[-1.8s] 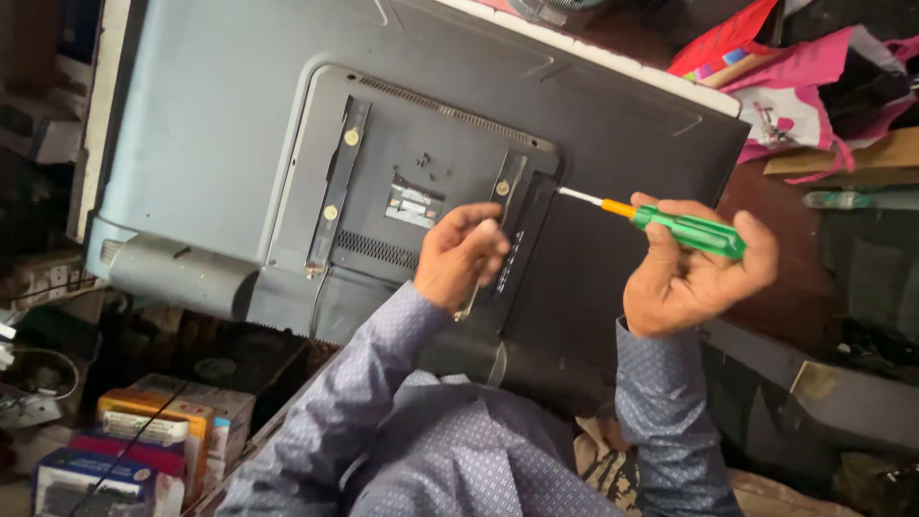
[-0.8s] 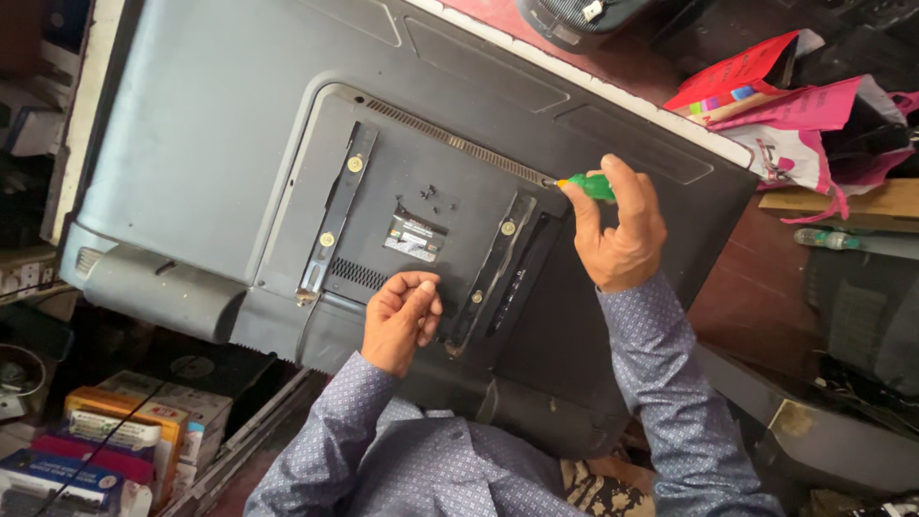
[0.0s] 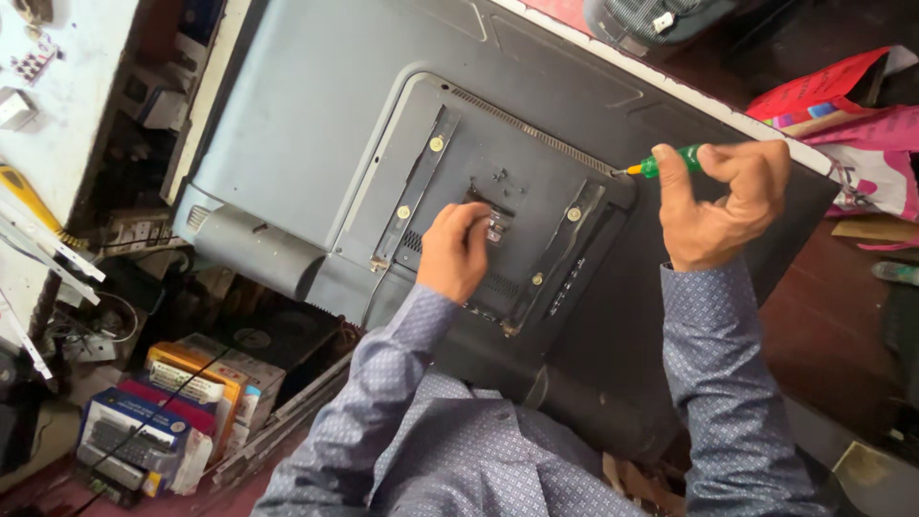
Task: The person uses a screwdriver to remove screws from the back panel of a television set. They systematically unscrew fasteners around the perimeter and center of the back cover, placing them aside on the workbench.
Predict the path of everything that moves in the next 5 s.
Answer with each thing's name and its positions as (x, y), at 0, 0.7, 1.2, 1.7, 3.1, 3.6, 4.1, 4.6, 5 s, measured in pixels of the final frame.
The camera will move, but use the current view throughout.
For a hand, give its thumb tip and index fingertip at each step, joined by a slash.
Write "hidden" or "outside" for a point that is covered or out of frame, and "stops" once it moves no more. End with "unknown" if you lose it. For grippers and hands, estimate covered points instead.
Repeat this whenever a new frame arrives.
green-handled screwdriver: (661, 165) (652, 145) (638, 152) (626, 129) (642, 146) (678, 137) (716, 136) (691, 217) (578, 226)
left hand: (484, 218)/(484, 207) (501, 198)/(496, 191) (440, 272)/(438, 274) (422, 270)/(417, 272) (442, 286)/(444, 280) (450, 282)/(452, 272) (466, 279)/(469, 272) (473, 240)/(478, 224) (478, 217)/(488, 212)
right hand: (660, 151)/(706, 172) (657, 141)/(691, 147) (643, 128)/(676, 146) (629, 112)/(655, 118) (657, 115)/(692, 138) (704, 130)/(722, 129) (739, 132)/(760, 131) (689, 214)/(803, 212) (575, 216)/(672, 214)

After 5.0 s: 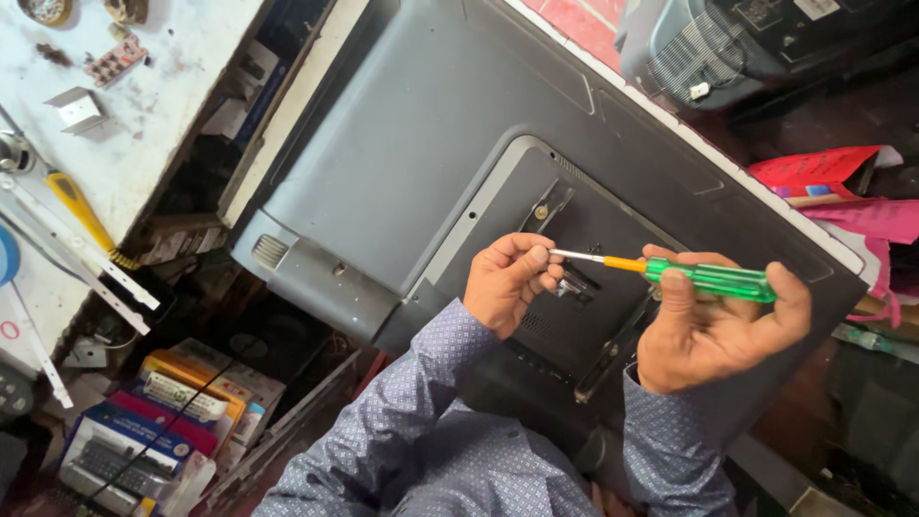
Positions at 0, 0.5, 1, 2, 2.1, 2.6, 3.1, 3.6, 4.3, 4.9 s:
green-handled screwdriver: (678, 273) (660, 270) (623, 166) (582, 146) (586, 147) (570, 132) (567, 123) (575, 111) (576, 114) (584, 112)
small black screw: (550, 251) (542, 244) (548, 157) (544, 154) (545, 156) (534, 147) hidden hidden hidden hidden
left hand: (538, 249)/(547, 245) (533, 244)/(541, 238) (478, 252)/(482, 237) (449, 259)/(453, 247) (444, 260)/(449, 248) (423, 273)/(427, 261) (402, 300)/(404, 287) (406, 311)/(408, 296) (496, 303)/(501, 291) (568, 239)/(572, 234)
right hand: (677, 263)/(775, 272) (645, 262)/(739, 266) (608, 167)/(667, 141) (596, 138)/(623, 119) (596, 127)/(628, 134) (578, 116)/(614, 128) (569, 87)/(611, 108) (585, 84)/(613, 89) (567, 77)/(609, 90) (580, 76)/(620, 88)

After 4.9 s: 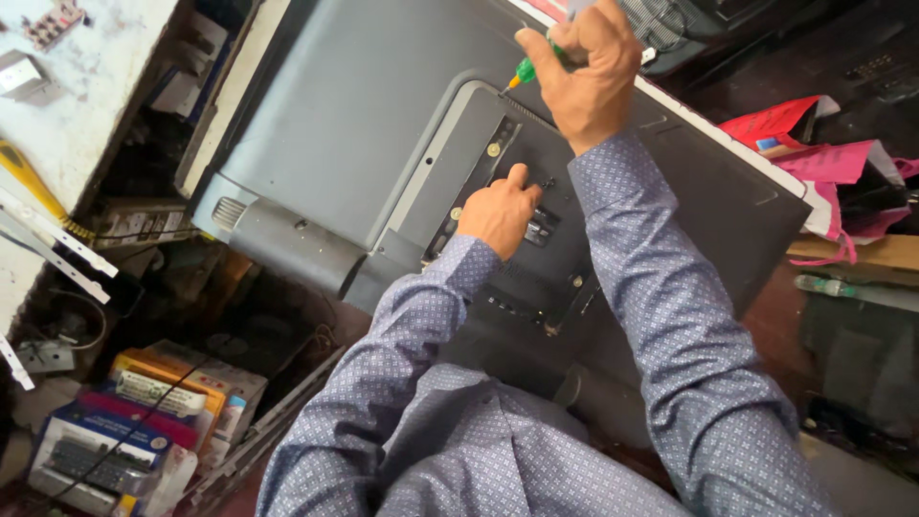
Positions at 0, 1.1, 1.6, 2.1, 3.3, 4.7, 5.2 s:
green-handled screwdriver: (530, 69) (507, 52) (498, 61) (485, 61) (476, 180) (418, 167) (408, 162)
small black screw: hidden hidden hidden hidden (405, 203) (382, 177) (376, 175)
left hand: (525, 208)/(529, 203) (509, 201)/(526, 173) (490, 219)/(498, 206) (412, 299)/(417, 290) (414, 204)/(417, 196) (384, 233)/(389, 222) (386, 235)/(390, 224)
right hand: (524, 32)/(562, 43) (522, 37)/(547, 34) (501, 36)/(537, 36) (499, 35)/(527, 45) (476, 178)/(526, 147) (413, 171)/(417, 141) (401, 171)/(404, 125)

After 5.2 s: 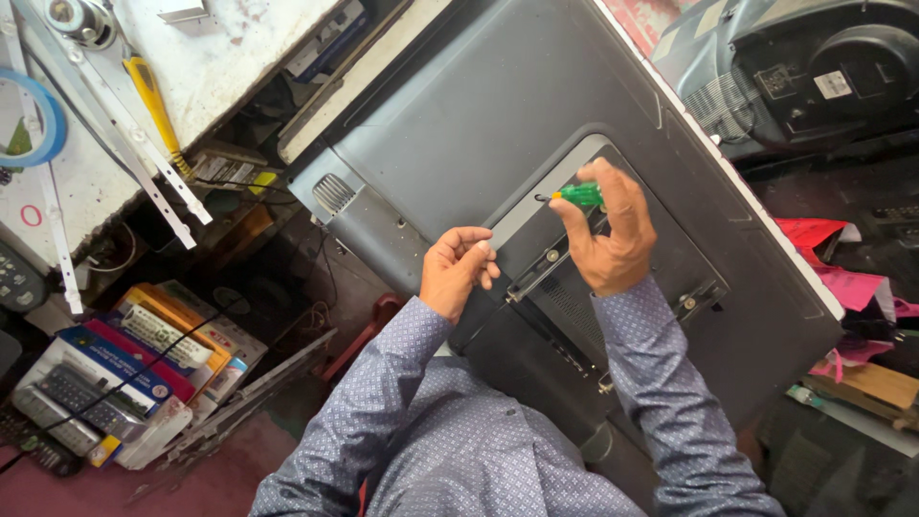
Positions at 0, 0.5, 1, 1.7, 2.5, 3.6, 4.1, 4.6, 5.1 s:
green-handled screwdriver: (576, 195) (584, 189) (591, 203) (583, 202) (575, 167) (561, 183) (574, 185) (566, 198) (559, 188)
left hand: (483, 245)/(488, 235) (490, 246)/(494, 237) (493, 249)/(496, 239) (497, 257)/(500, 244) (429, 318)/(429, 307) (419, 320)/(422, 311) (417, 321)/(419, 312) (418, 321)/(421, 309) (412, 307)/(414, 295)
right hand: (557, 199)/(596, 163) (592, 193)/(617, 187) (578, 188)/(620, 207) (573, 182)/(611, 199) (556, 165)/(589, 165) (568, 174)/(584, 183) (577, 170)/(606, 179) (564, 199)/(583, 194) (561, 177)/(590, 185)

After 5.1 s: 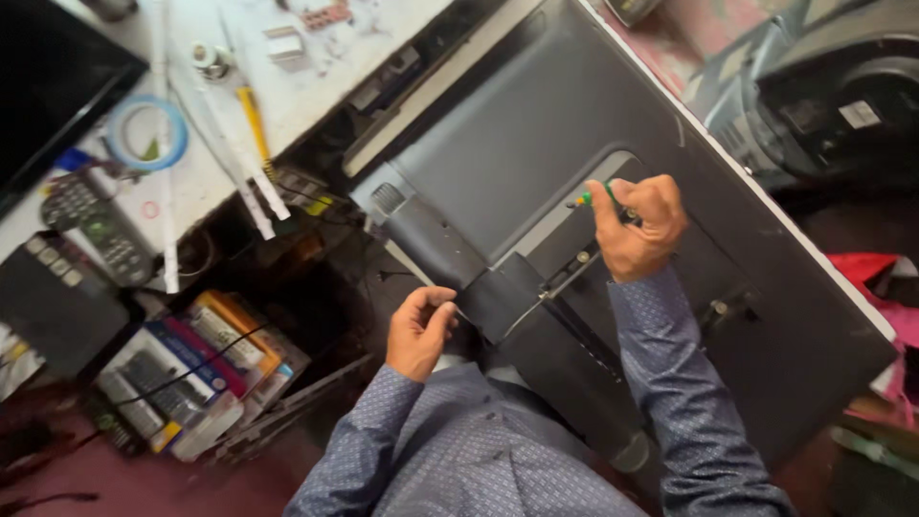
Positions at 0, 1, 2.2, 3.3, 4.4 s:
green-handled screwdriver: (590, 197) (585, 204) (595, 210) (793, 452) (809, 506)
left hand: (450, 306)/(453, 296) (450, 287)/(453, 278) (482, 275)/(487, 267) (632, 258)/(624, 256) (620, 254)/(629, 251)
right hand: (592, 188)/(618, 194) (587, 190)/(608, 205) (576, 206)/(611, 203) (781, 445)/(861, 484) (799, 494)/outside

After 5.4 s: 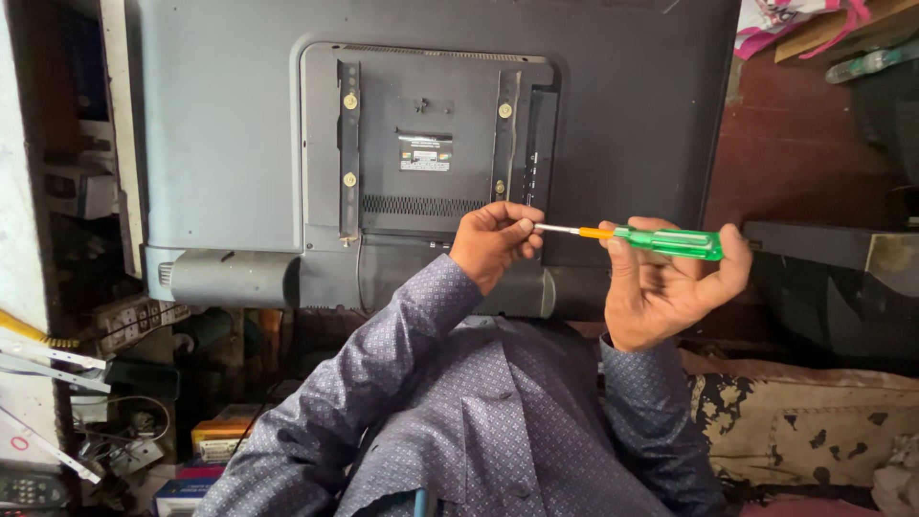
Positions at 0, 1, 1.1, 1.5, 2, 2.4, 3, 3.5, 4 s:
green-handled screwdriver: (642, 237) (577, 172) (576, 171) (573, 172) (569, 150) (589, 142) (602, 199) (597, 208) (590, 220)
small black screw: (534, 225) (527, 167) (525, 166) hidden hidden hidden hidden hidden hidden
left hand: (528, 222)/(537, 217) (466, 233)/(471, 219) (461, 232)/(466, 219) (460, 233)/(464, 220) (438, 219)/(438, 206) (438, 211)/(435, 198) (444, 212)/(440, 204) (438, 214)/(435, 201) (424, 233)/(423, 219)
right hand: (617, 238)/(723, 230) (564, 173)/(608, 145) (563, 172)/(607, 143) (552, 172)/(596, 137) (571, 136)/(604, 140) (584, 156)/(617, 156) (601, 240)/(624, 205) (615, 227)/(619, 206) (603, 200)/(613, 194)

